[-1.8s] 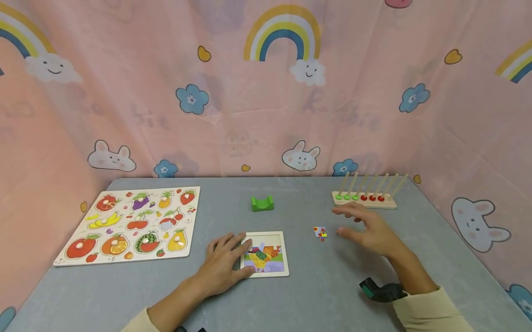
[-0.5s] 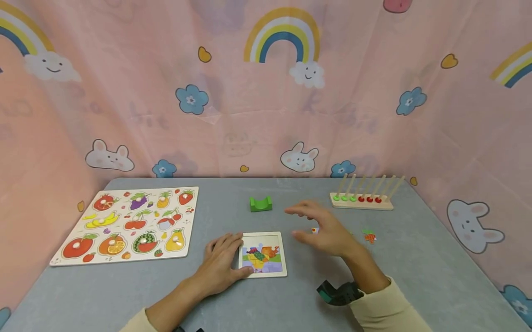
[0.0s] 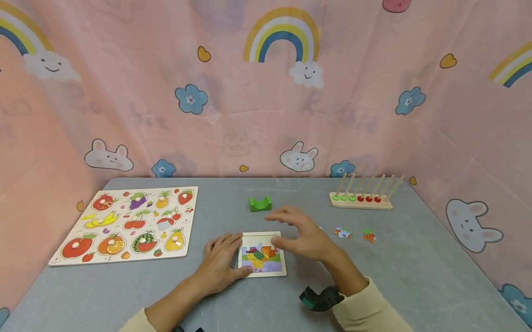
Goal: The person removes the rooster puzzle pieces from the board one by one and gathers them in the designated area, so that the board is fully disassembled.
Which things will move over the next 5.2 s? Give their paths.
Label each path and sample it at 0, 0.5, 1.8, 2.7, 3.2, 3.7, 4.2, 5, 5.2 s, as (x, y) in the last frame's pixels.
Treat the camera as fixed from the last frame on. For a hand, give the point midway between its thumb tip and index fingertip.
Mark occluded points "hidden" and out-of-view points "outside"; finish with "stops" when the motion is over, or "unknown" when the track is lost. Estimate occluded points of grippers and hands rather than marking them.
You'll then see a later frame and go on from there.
lilac and green puzzle piece with purple tail feathers: (249, 254) (249, 254) (248, 253) (249, 253) (249, 252) (258, 245) (274, 241) (309, 245) (317, 247)
right hand: (275, 228) (264, 233) (259, 252) (258, 252) (258, 248) (266, 243) (282, 241) (317, 245) (324, 247)

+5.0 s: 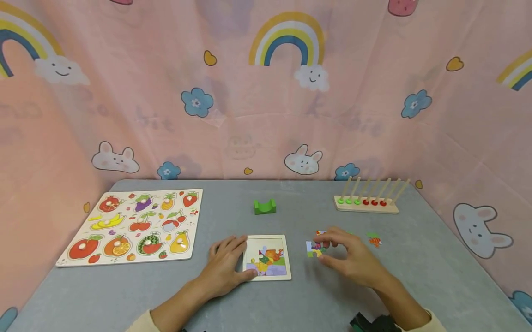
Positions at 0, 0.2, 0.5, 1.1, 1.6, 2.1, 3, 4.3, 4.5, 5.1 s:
lilac and green puzzle piece with purple tail feathers: (314, 249) (322, 251) (328, 253) (328, 258) stops
right hand: (322, 249) (329, 251) (334, 251) (335, 256) (336, 253) (335, 240) (301, 232) (271, 246) (271, 248) (273, 252)

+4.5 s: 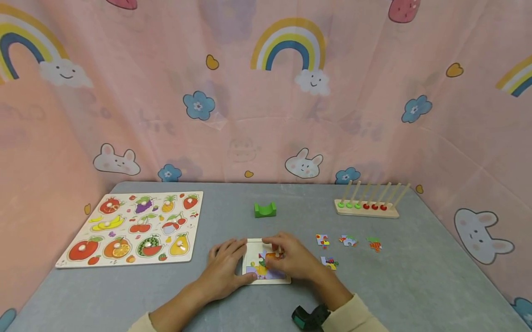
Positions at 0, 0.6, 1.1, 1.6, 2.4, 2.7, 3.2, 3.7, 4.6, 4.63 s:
puzzle piece with green wing and yellow body: (263, 260) (263, 260) (263, 259) (264, 257) (277, 250) (284, 248) (307, 248) (328, 249) (356, 258) (356, 259)
right hand: (271, 251) (273, 255) (273, 255) (272, 255) (283, 246) (290, 245) (312, 243) (334, 243) (359, 253) (360, 253)

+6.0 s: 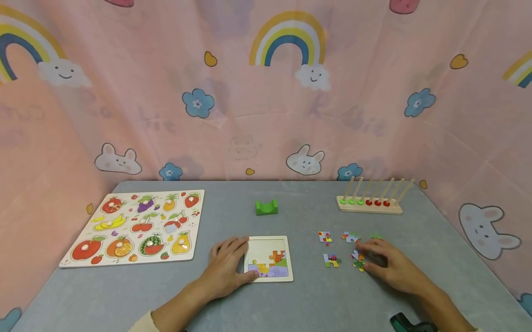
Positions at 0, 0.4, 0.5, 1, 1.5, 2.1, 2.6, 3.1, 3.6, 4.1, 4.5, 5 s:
right hand: (364, 254) (364, 245) (362, 243) (344, 235) (320, 233) (297, 234) (287, 241) (284, 249) (283, 253) (283, 256) (284, 255) (286, 250)

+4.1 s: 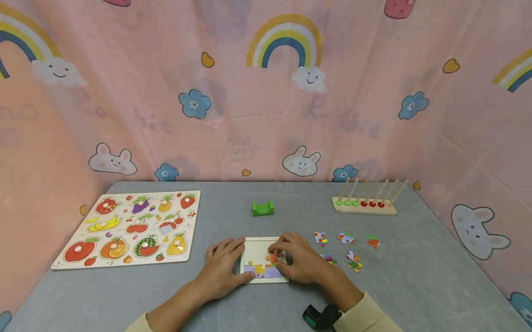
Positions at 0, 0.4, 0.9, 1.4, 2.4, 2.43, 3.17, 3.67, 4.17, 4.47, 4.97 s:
orange and green puzzle piece: (274, 256) (273, 256) (277, 252) (290, 247) (325, 247) (327, 247) (358, 253) (375, 257) (379, 259) (379, 260) (380, 264)
right hand: (279, 257) (280, 256) (283, 250) (295, 246) (331, 245) (332, 244) (362, 248) (377, 254) (382, 256) (382, 257) (382, 247)

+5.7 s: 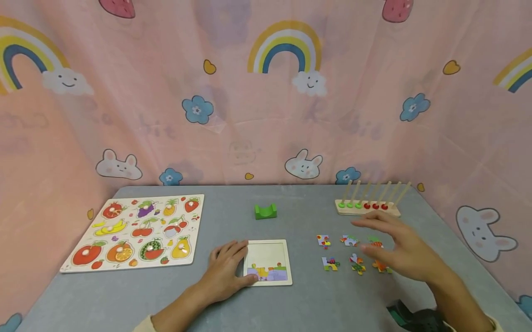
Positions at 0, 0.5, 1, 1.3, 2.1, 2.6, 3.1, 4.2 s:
right hand: (361, 234) (329, 232) (295, 237) (281, 242) (267, 258) (264, 267) stops

